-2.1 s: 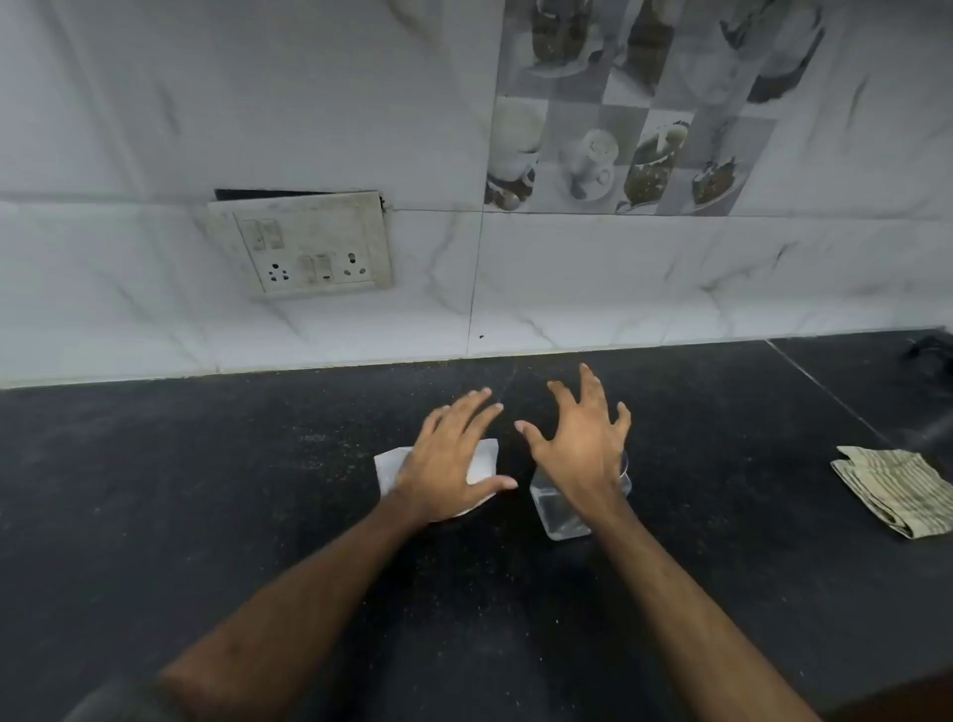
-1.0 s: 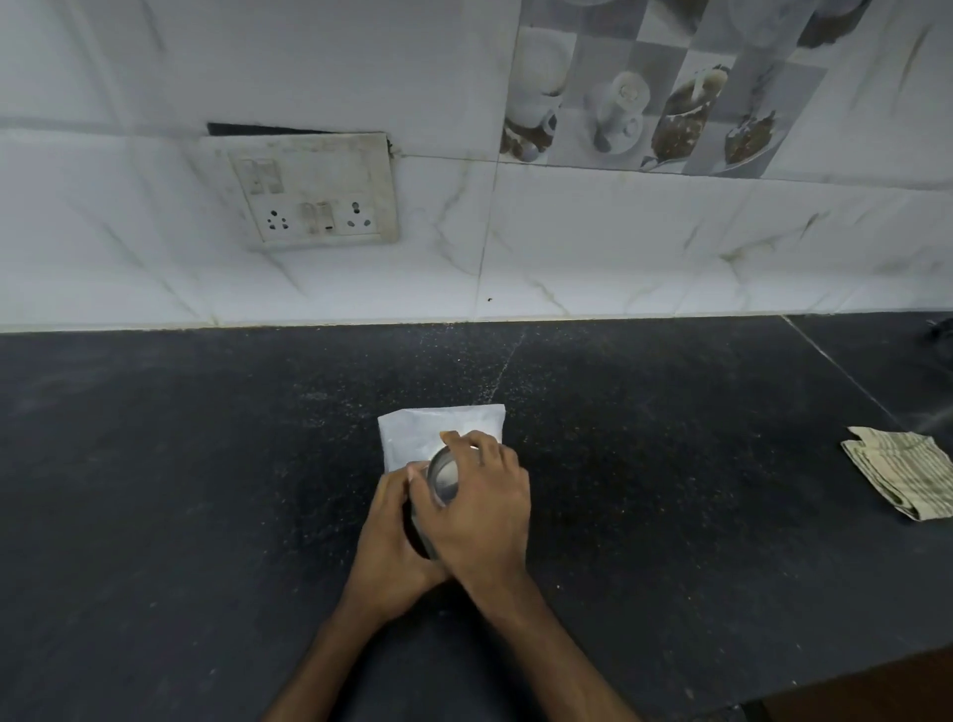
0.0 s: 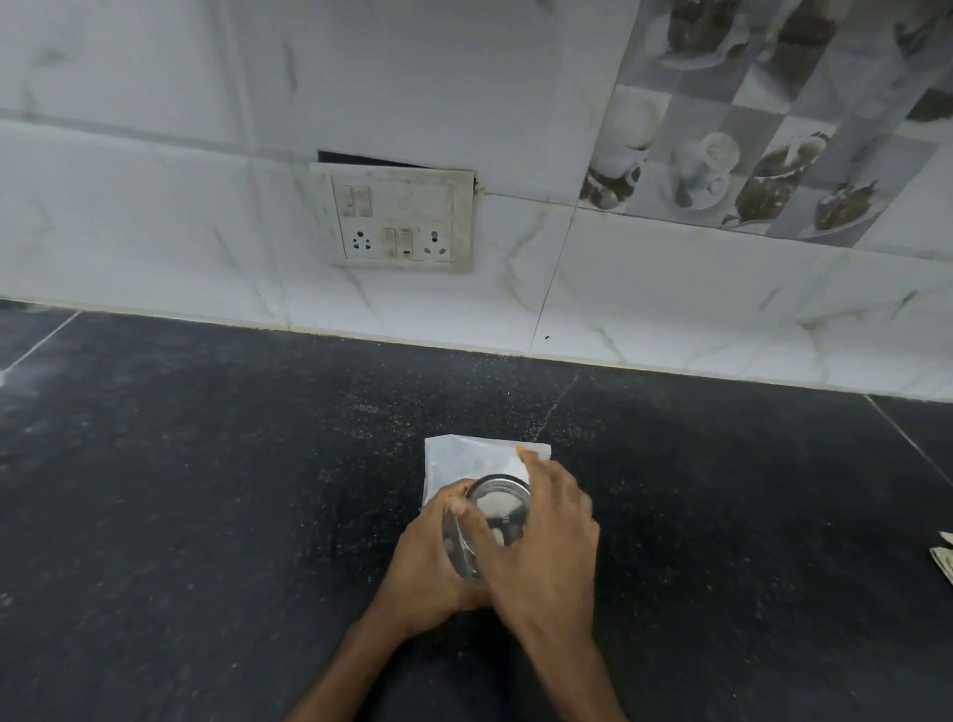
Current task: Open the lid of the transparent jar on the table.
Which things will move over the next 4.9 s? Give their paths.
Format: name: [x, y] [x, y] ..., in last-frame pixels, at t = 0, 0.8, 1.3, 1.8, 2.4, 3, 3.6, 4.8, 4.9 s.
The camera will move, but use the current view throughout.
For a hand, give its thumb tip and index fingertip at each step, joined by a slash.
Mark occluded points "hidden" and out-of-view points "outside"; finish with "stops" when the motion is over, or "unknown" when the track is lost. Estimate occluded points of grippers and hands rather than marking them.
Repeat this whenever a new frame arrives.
right hand: [461, 496]/[519, 448] [455, 531]/[469, 461] [447, 533]/[456, 456] [458, 528]/[457, 470] [456, 525]/[473, 456] [449, 541]/[449, 461] [468, 540]/[440, 491] [468, 531]/[433, 487] [473, 544]/[430, 491]

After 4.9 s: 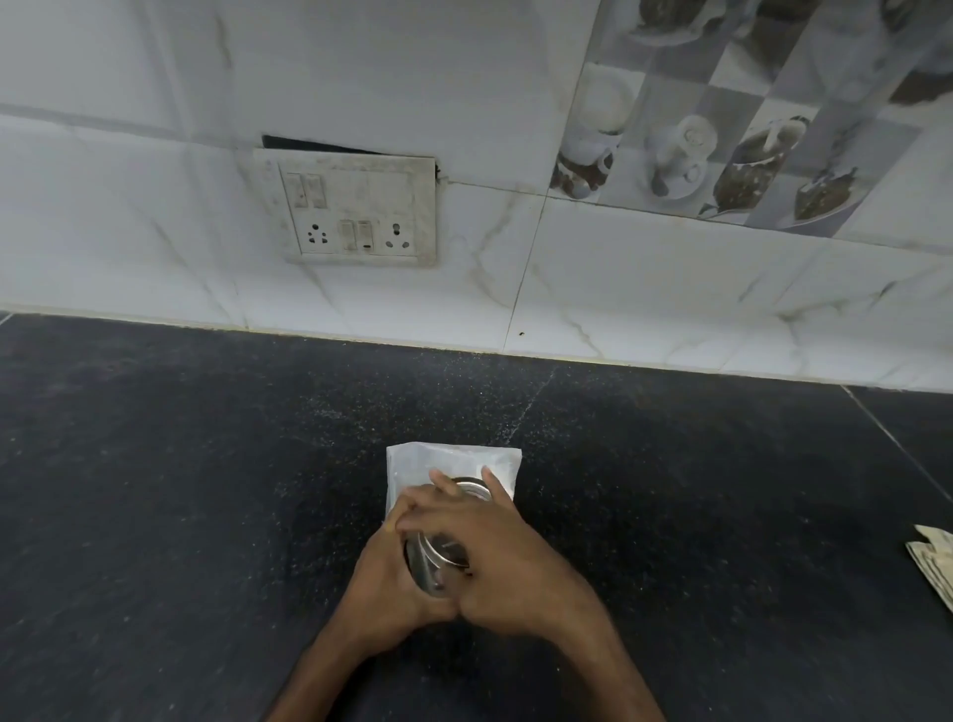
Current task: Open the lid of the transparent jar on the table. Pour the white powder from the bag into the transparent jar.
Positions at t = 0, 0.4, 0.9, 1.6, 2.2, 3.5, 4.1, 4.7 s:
transparent square jar: [426, 564] [423, 543] [428, 563] [425, 559] [430, 562] [464, 536] [461, 533] [459, 511]
round steel jar lid: [457, 521] [450, 525] [456, 531] [454, 536] [462, 525] [547, 533] [567, 509] [568, 507]
left hand: [471, 595]/[453, 494] [471, 590]/[447, 490] [468, 595]/[451, 493] [478, 586]/[452, 489] [477, 598]/[450, 492] [475, 611]/[451, 490] [478, 612]/[448, 488] [393, 450]/[382, 443]
right hand: [429, 569]/[381, 512] [399, 550]/[399, 471] [435, 568]/[398, 509] [420, 571]/[394, 489] [434, 564]/[400, 507] [518, 564]/[556, 568] [550, 513]/[559, 510] [515, 434]/[510, 471]

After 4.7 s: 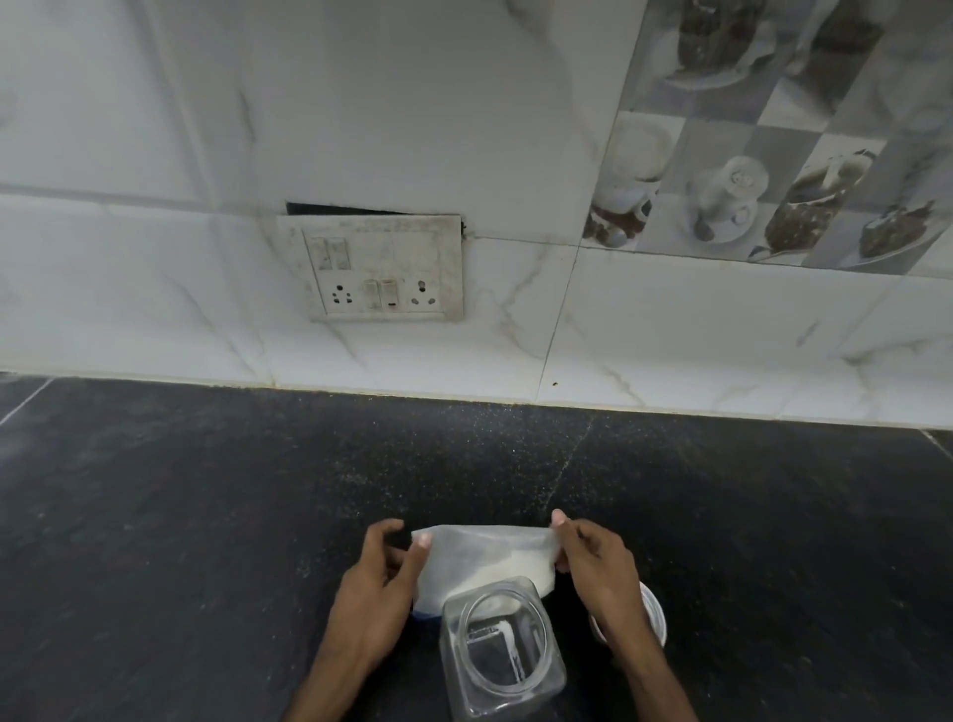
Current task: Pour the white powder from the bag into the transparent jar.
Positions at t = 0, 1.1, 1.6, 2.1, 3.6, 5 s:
zip bag with blue seal: [484, 563] [497, 528] [507, 504] [472, 515] [469, 486] [449, 430]
left hand: [421, 534]/[409, 522] [440, 499]/[421, 464] [468, 456]/[472, 437] [459, 427]/[457, 389] [503, 401]/[489, 392] [426, 391]/[416, 375]
right hand: [555, 511]/[551, 553] [550, 503]/[587, 452] [567, 484]/[604, 426] [476, 451]/[484, 422] [559, 419]/[558, 352] [541, 387]/[542, 391]

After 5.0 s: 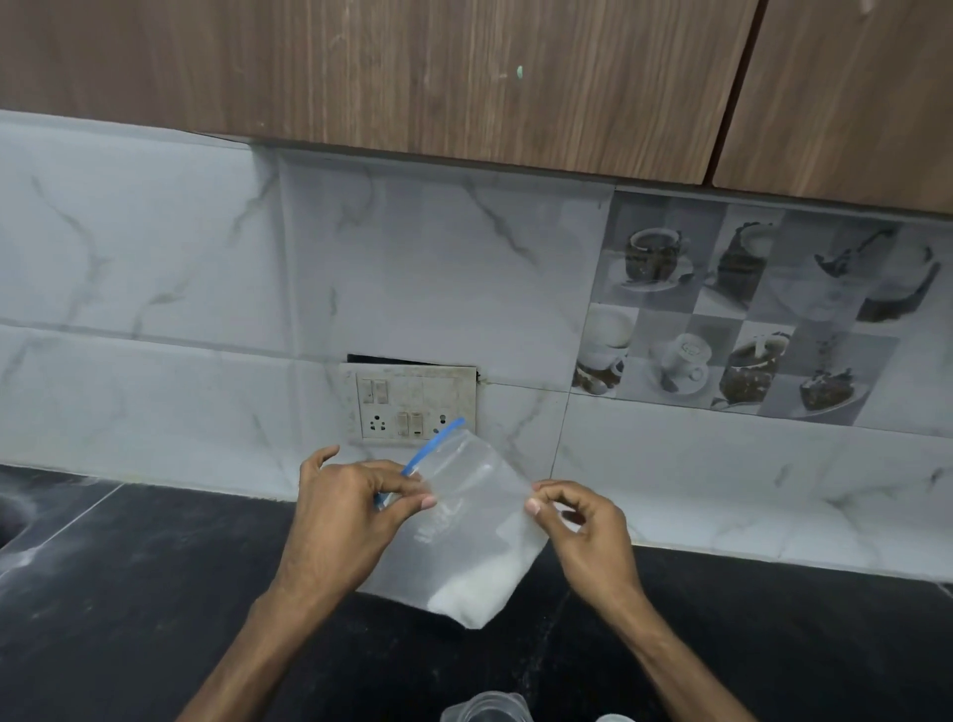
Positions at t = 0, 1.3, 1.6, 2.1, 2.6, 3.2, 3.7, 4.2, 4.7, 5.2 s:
zip bag with blue seal: [454, 529] [459, 547] [470, 556] [489, 584] [568, 626] [590, 663] [571, 658] [580, 660] [573, 652] [570, 650]
left hand: [440, 497]/[433, 486] [427, 523]/[426, 514] [431, 530]/[429, 523] [451, 559]/[449, 542] [494, 636]/[499, 623] [496, 696]/[509, 679] [481, 721]/[482, 691] [482, 717]/[486, 709] [484, 712]/[490, 697] [482, 717]/[488, 700]
right hand: [528, 504]/[528, 506] [554, 556]/[572, 544] [562, 549]/[563, 532] [575, 592]/[575, 580] [665, 580]/[678, 561] [688, 605]/[699, 576] [679, 604]/[697, 550] [690, 594]/[709, 549] [685, 581]/[701, 538] [681, 583]/[695, 540]

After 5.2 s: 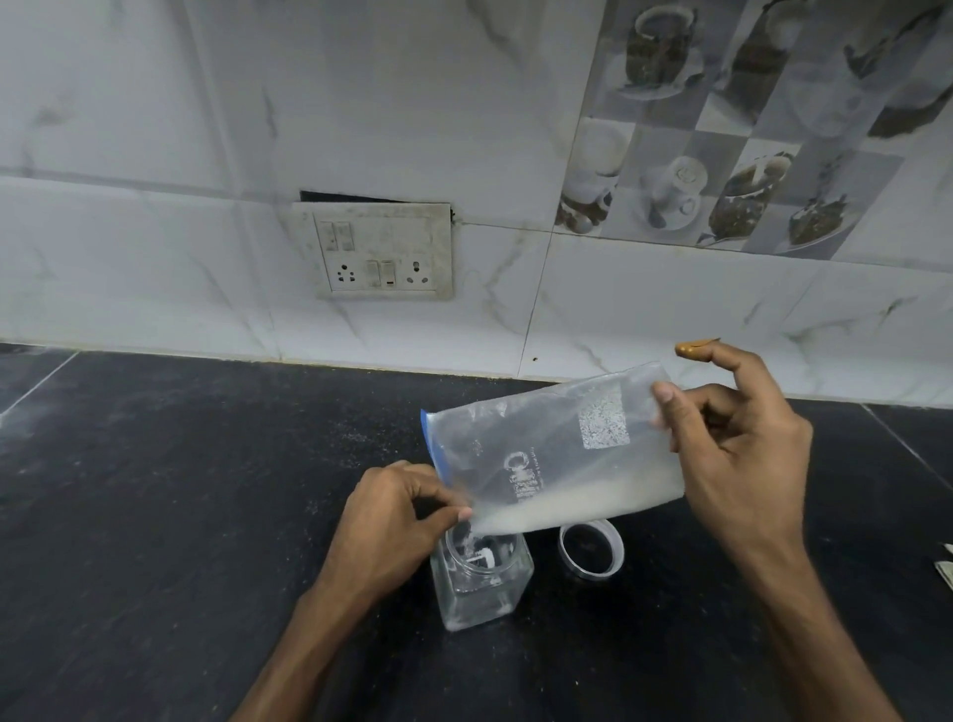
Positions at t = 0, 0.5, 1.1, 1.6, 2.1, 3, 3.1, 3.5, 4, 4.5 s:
zip bag with blue seal: [554, 451] [560, 459] [561, 460] [557, 458] [564, 460] [574, 464] [561, 468] [569, 462] [557, 466] [564, 463]
right hand: [668, 381]/[685, 343] [678, 390]/[694, 351] [677, 392]/[692, 359] [678, 385]/[691, 354] [688, 387]/[702, 358] [696, 394]/[715, 364] [685, 399]/[702, 366] [691, 391]/[706, 364] stops

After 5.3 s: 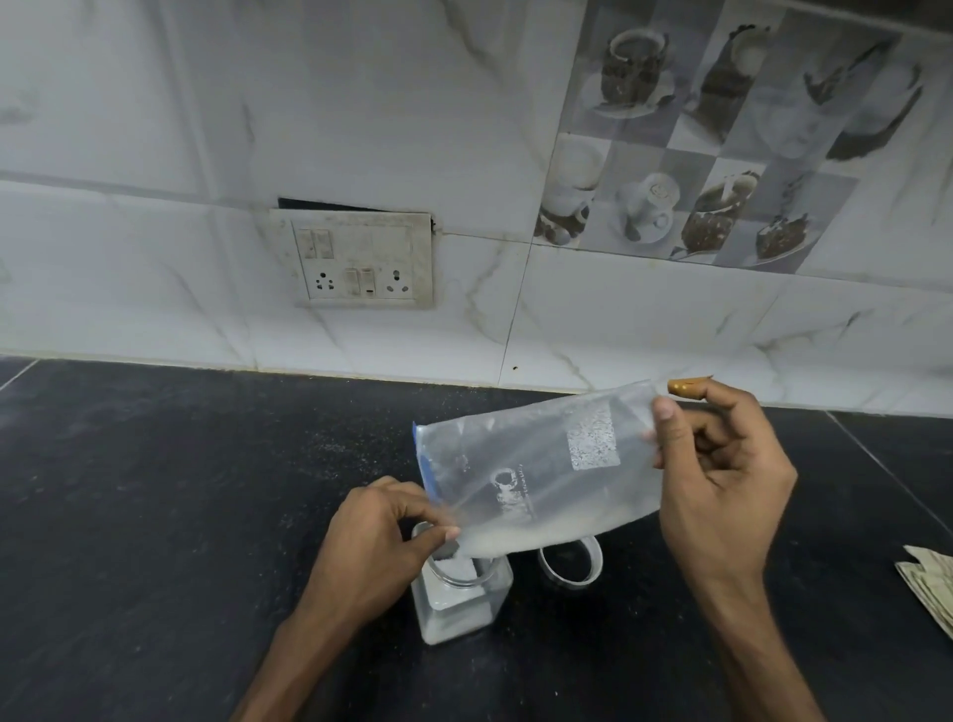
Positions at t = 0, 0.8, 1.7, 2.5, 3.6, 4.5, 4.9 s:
zip bag with blue seal: [541, 472] [533, 470] [548, 471] [538, 470] [537, 470] [520, 488] [523, 485]
right hand: [669, 399]/[676, 383] [663, 396]/[675, 375] [673, 395]/[687, 377] [665, 399]/[680, 377] [657, 397]/[673, 376] [614, 454]/[677, 373] [604, 451]/[661, 379]

